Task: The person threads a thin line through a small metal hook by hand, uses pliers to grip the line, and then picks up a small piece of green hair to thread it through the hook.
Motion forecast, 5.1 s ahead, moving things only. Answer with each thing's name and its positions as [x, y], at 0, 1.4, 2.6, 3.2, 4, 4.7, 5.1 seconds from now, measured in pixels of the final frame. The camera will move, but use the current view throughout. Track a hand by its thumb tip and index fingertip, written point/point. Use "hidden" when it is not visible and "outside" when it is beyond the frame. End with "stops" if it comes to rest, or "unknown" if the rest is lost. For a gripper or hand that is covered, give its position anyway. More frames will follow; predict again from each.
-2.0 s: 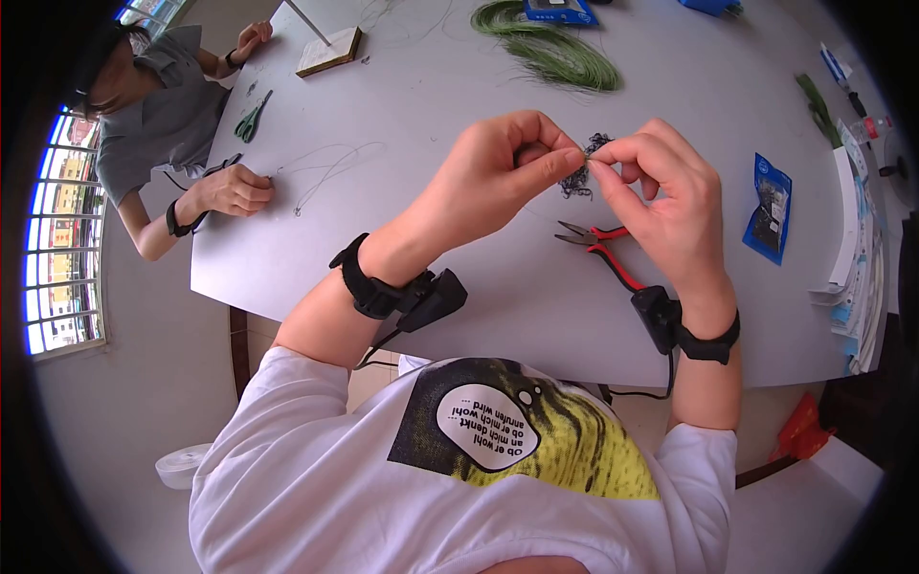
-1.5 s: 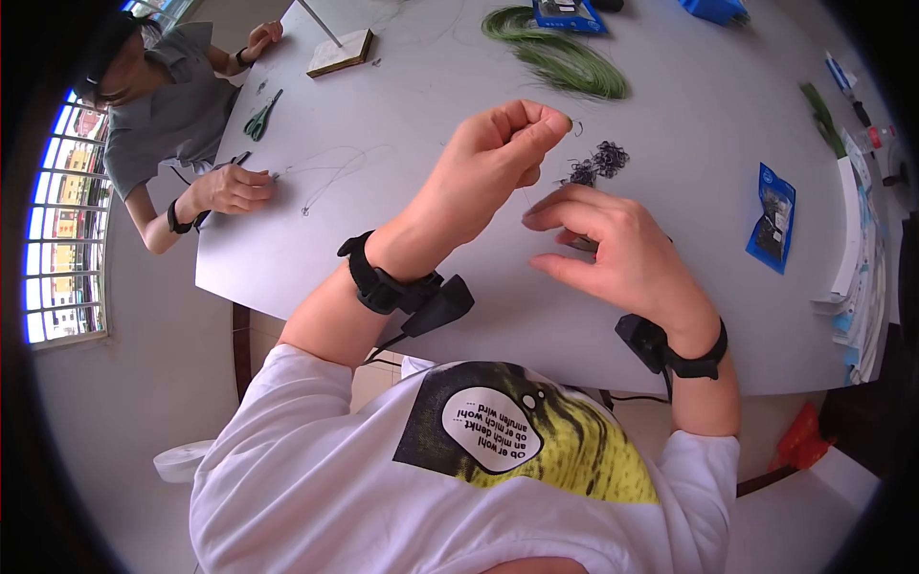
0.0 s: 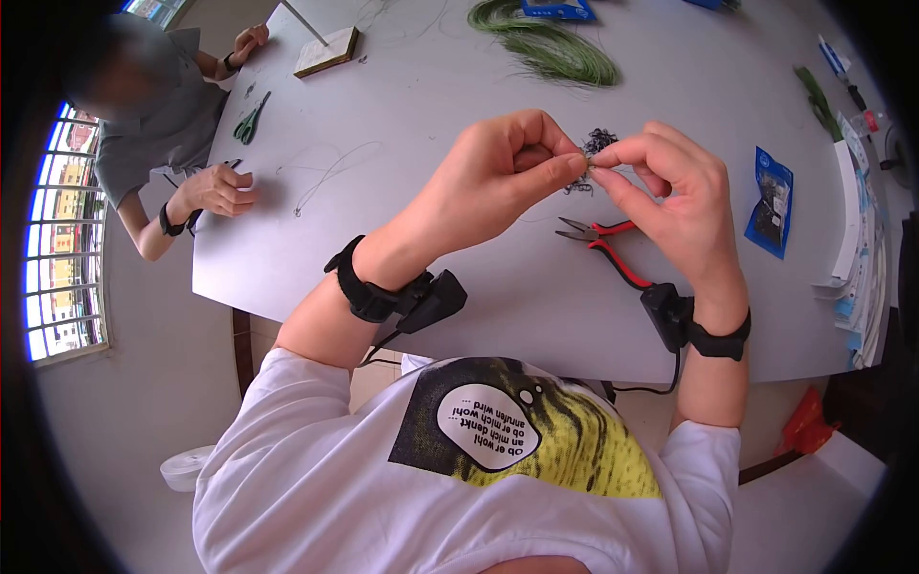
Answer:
small metal hook: [589, 162] [567, 131] [577, 159] [554, 115] [571, 150] [585, 159] [587, 159]
thin green line: [589, 165] [564, 142] [577, 154] [556, 131] [572, 145] [582, 150] [584, 151]
left hand: [581, 161]/[570, 167] [550, 135]/[538, 131] [556, 161]/[554, 155] [534, 124]/[518, 118] [553, 155]/[544, 148] [565, 160]/[556, 158] [563, 160]/[553, 156]
right hand: [606, 175]/[615, 168] [568, 160]/[573, 164] [580, 148]/[585, 149] [567, 162]/[580, 171] [592, 152]/[592, 146] [592, 144]/[598, 139] [590, 144]/[594, 142]

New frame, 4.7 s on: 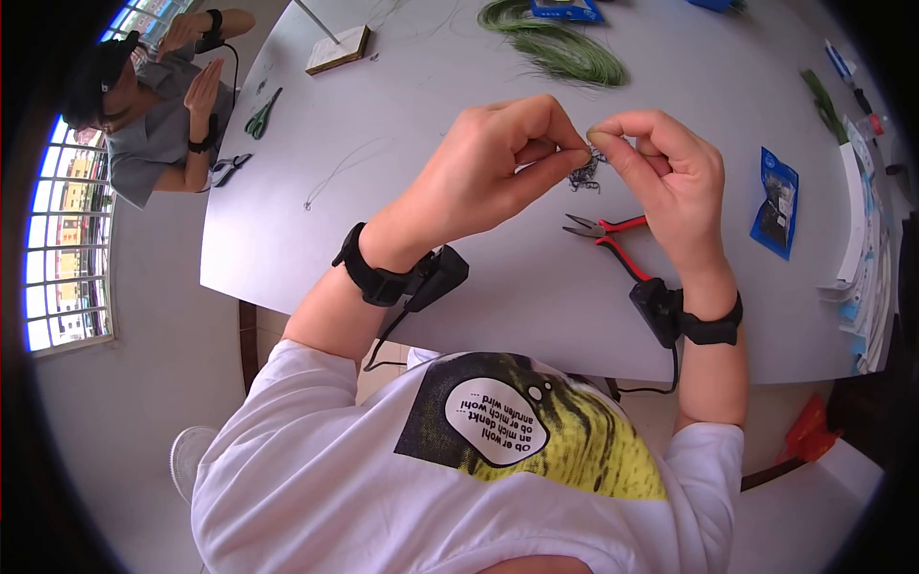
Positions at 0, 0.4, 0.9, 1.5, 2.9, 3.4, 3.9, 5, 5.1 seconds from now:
small metal hook: [593, 155] [595, 154] [585, 127] [593, 148] [587, 143] [585, 138] [584, 133] hidden hidden
thin green line: [590, 146] [593, 147] [576, 136] [596, 140] [588, 139] [584, 145] [572, 140] [584, 147] [582, 141]
left hand: [574, 156]/[565, 153] [572, 156]/[562, 152] [560, 132]/[547, 126] [567, 150]/[564, 145] [559, 145]/[558, 140] [569, 161]/[561, 152] [552, 131]/[551, 129] [566, 149]/[556, 145] [562, 143]/[553, 141]
right hand: [600, 140]/[605, 135] [598, 141]/[602, 138] [578, 160]/[588, 166] [611, 139]/[617, 138] [604, 146]/[608, 144] [591, 138]/[592, 137] [570, 165]/[583, 168] [575, 147]/[572, 155] [572, 149]/[570, 157]

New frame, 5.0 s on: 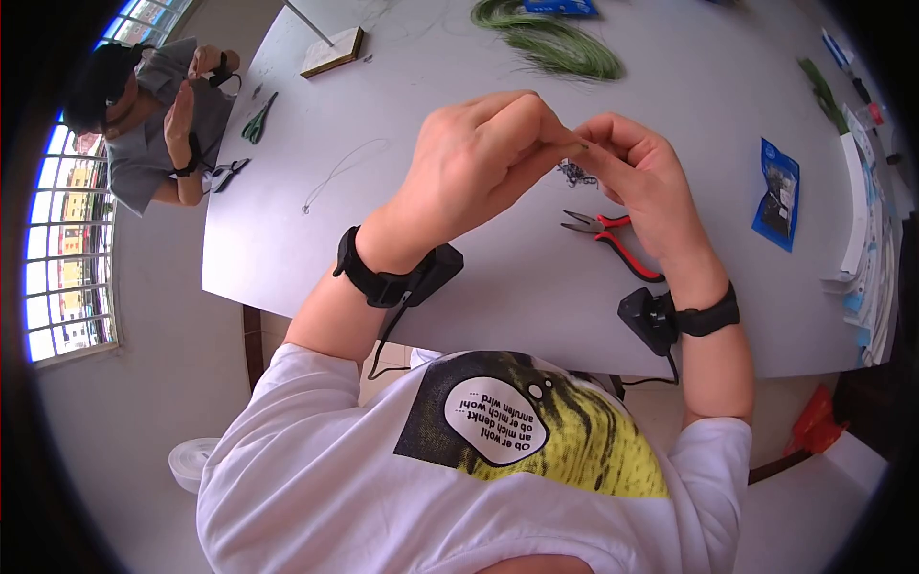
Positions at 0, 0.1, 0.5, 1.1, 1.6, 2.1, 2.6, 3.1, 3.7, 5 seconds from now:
small metal hook: hidden hidden [568, 113] [577, 137] [589, 155] [572, 123] [567, 116] [570, 119] [553, 97] [573, 117]
thin green line: [579, 142] [576, 136] [560, 129] [577, 130] [580, 140] [568, 130] [573, 131] [572, 129] [556, 123] [567, 129]
left hand: [560, 145]/[549, 141] [556, 138]/[546, 136] [549, 112]/[545, 111] [555, 139]/[548, 134] [566, 157]/[554, 147] [550, 127]/[544, 123] [548, 111]/[544, 113] [555, 118]/[549, 114] [536, 94]/[536, 101] [560, 112]/[554, 121]
right hand: [569, 142]/[567, 150] [567, 144]/[564, 153] [564, 154]/[572, 160] [593, 135]/[602, 130] [590, 134]/[590, 130] [568, 142]/[567, 150] [591, 134]/[589, 132] [579, 138]/[580, 142] [570, 151]/[562, 167] [569, 141]/[581, 156]

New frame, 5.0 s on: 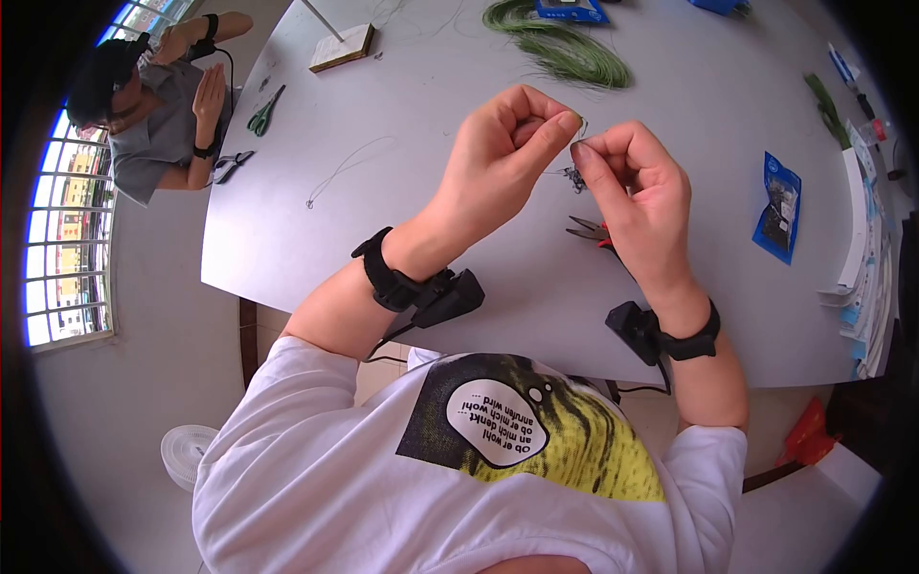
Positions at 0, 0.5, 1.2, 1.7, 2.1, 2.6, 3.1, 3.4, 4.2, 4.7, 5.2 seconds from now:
red and black pliers: [600, 234] [600, 234] [600, 234] [600, 234] [600, 234] [600, 234] [614, 241] [610, 236] [661, 178] [654, 175] [652, 174]
small metal hook: [584, 125] [579, 120] [588, 135] [598, 148] [593, 139] [588, 127] [538, 81] [555, 94] [585, 123] stops
thin green line: [579, 136] [579, 130] [586, 132] [594, 140] [595, 143] [554, 190] [540, 151] [540, 125] [572, 137] [584, 129] [584, 121]
left hand: [573, 120]/[565, 128] [567, 113]/[562, 126] [574, 141]/[564, 141] [580, 149]/[566, 147] [578, 153]/[568, 146] [575, 126]/[567, 128] [522, 70]/[506, 104] [533, 81]/[540, 102] [551, 121]/[543, 115] [567, 126]/[553, 119] [570, 127]/[555, 120]
right hand: [580, 148]/[591, 164] [585, 143]/[591, 151] [597, 142]/[605, 139] [610, 140]/[612, 134] [603, 141]/[596, 143] [567, 171]/[562, 180] [609, 238]/[624, 191] [634, 279]/[641, 224] [673, 217]/[701, 176] [665, 216]/[693, 174] [664, 215]/[689, 173]

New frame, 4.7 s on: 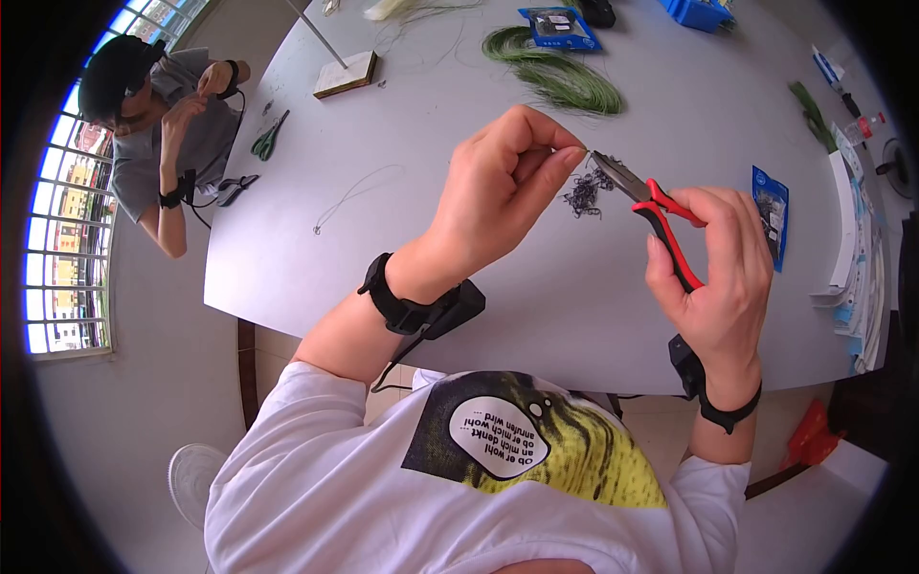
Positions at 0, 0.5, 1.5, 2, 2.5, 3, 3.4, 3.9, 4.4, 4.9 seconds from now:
red and black pliers: [652, 202] [650, 201] [774, 233] [818, 265] [813, 257] [782, 256] [698, 279] [633, 219] [634, 215] [629, 204]
small metal hook: [590, 154] [588, 153] [752, 178] [813, 211] [808, 207] [759, 209] [701, 214] stops
thin green line: [586, 159] [587, 153] [657, 144] [682, 153] [683, 154] [630, 148] [583, 151] [584, 163] [584, 167] [577, 164]
left hand: [571, 157]/[558, 151] [573, 158]/[560, 152] [551, 135]/[547, 126] [536, 128]/[531, 122] [546, 138]/[537, 134] [534, 132]/[539, 136] [534, 131]/[541, 136] [563, 152]/[563, 162] [571, 160]/[564, 168] [558, 155]/[564, 158]
right hand: [661, 237]/[685, 198] [660, 236]/[681, 197] [773, 257]/[793, 235] [812, 279]/[827, 271] [809, 270]/[822, 264] [782, 274]/[792, 264] [711, 300]/[724, 273] [644, 249]/[661, 216] [643, 239]/[661, 208] [645, 226]/[651, 200]

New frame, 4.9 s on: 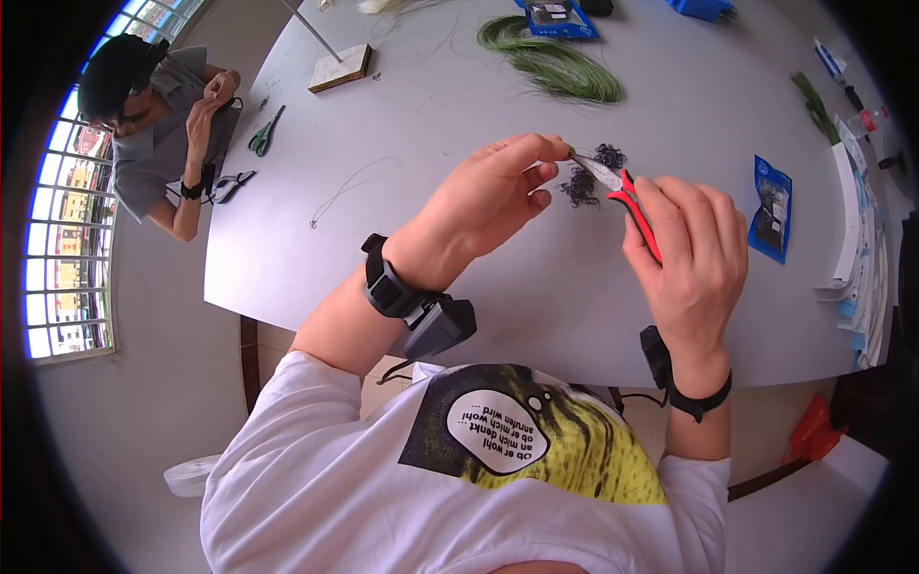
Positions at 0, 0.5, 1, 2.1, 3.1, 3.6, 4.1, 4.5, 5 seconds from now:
red and black pliers: [626, 192] [648, 194] [639, 194] [589, 269] stops
thin green line: [572, 152] [577, 155] [580, 157] [641, 187] [601, 154] [600, 160] stops
left hand: [552, 143]/[560, 146] [556, 144]/[562, 145] [565, 151]/[565, 142] [570, 147]/[571, 142] [577, 163]/[579, 144] [579, 170]/[574, 156] [576, 172]/[569, 168] stops
right hand: [643, 215]/[649, 188] [662, 221]/[677, 190] [653, 221]/[666, 189] [602, 285]/[602, 255] [617, 161]/[618, 167] [611, 165]/[618, 172] [611, 167]/[615, 163] stops

